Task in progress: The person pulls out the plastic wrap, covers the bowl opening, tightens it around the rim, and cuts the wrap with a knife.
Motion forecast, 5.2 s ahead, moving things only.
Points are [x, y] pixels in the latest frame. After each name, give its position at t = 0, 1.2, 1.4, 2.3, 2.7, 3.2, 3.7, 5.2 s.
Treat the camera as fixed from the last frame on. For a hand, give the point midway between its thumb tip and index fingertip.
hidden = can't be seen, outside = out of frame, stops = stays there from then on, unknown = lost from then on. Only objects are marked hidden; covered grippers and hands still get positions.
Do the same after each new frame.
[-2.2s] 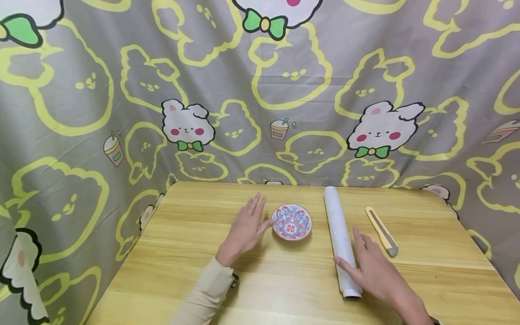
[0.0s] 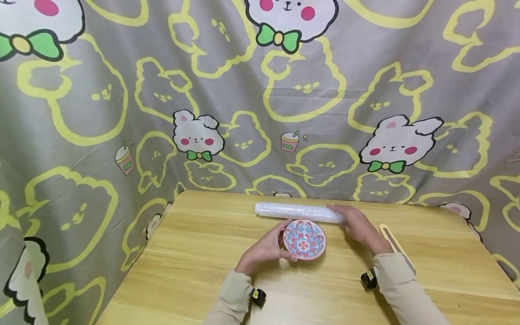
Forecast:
left hand: [295, 239] [270, 212] [268, 210] [268, 209] [268, 207] [267, 205] [266, 203] [264, 186]
right hand: [338, 215] [341, 219] [343, 220] [349, 223] [348, 216] [350, 210] [348, 207] [350, 189]

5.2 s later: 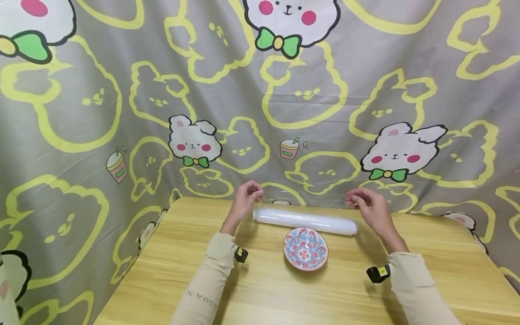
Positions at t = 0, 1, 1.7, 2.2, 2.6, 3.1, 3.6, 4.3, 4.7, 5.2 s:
left hand: [263, 193] [262, 179] [260, 166] [260, 164] [257, 178] [251, 218] [245, 252] [250, 283] [253, 293] [255, 293]
right hand: [352, 197] [357, 180] [360, 166] [365, 165] [372, 186] [383, 237] [379, 280] [375, 314] [367, 320] [360, 316]

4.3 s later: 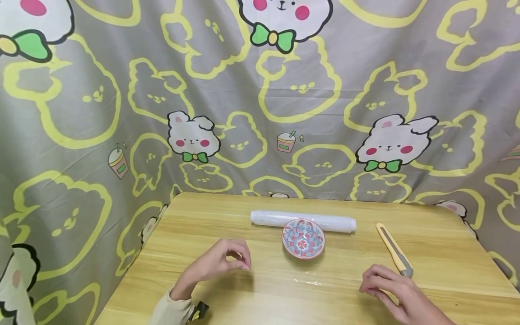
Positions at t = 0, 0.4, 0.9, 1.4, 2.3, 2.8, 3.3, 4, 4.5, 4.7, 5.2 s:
left hand: [249, 271] [252, 281] [255, 282] [258, 262] [277, 243] [281, 239] [286, 234] [284, 235] [278, 243] [282, 245] [282, 237]
right hand: [368, 297] [361, 303] [355, 300] [348, 277] [330, 246] [327, 237] [325, 235] [326, 236] [352, 218] [340, 211] [332, 221]

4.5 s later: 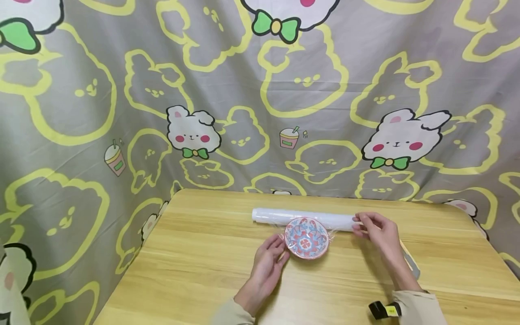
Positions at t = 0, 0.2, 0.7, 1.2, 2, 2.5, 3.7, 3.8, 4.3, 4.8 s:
small bowl with red and blue pattern: [306, 237] [307, 238] [303, 237] [301, 236] [292, 233] [291, 231] stops
roll of plastic wrap: [306, 218] [307, 217] [304, 218] [322, 229] [320, 242] [319, 243] [321, 242] [320, 241] [324, 238] [326, 235]
left hand: [280, 243] [285, 245] [284, 236] [282, 225] [278, 214] [281, 235] stops
right hand: [358, 218] [345, 210] [336, 221] [340, 236] [325, 243] [323, 236] [321, 234] [320, 234] [319, 232] [327, 222]

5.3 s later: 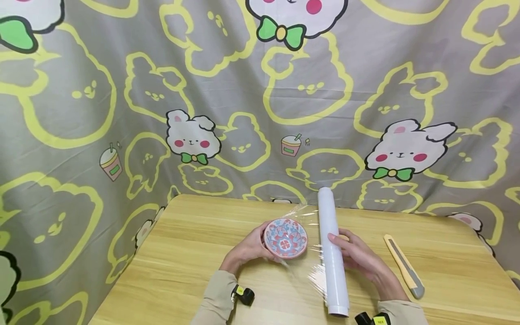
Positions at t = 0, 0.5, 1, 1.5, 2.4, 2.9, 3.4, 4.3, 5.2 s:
roll of plastic wrap: [331, 249] [331, 249] [336, 251] [340, 256] stops
yellow and grey utility knife: [404, 265] [404, 265] [404, 265] [404, 265] [404, 265] [402, 262] [393, 257] [383, 233] [381, 235]
right hand: [333, 235] [331, 235] [340, 236] [342, 239] [347, 239] [403, 251] [394, 248] [383, 232] [381, 231]

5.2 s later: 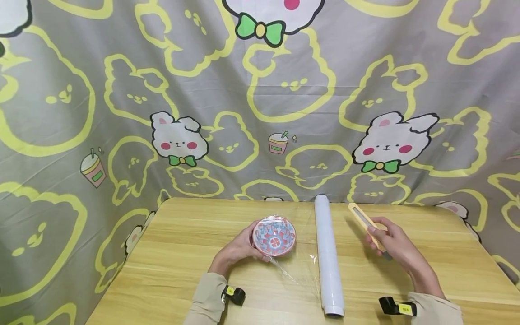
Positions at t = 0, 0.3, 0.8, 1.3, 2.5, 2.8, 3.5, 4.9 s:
yellow and grey utility knife: [370, 228] [372, 229] [374, 228] [356, 227] [328, 214] [329, 210] stops
left hand: [269, 241] [268, 241] [267, 240] [261, 225] [316, 204] stops
right hand: [370, 224] [371, 222] [374, 222] [354, 219] [327, 206] [327, 205] [326, 203] [327, 207]

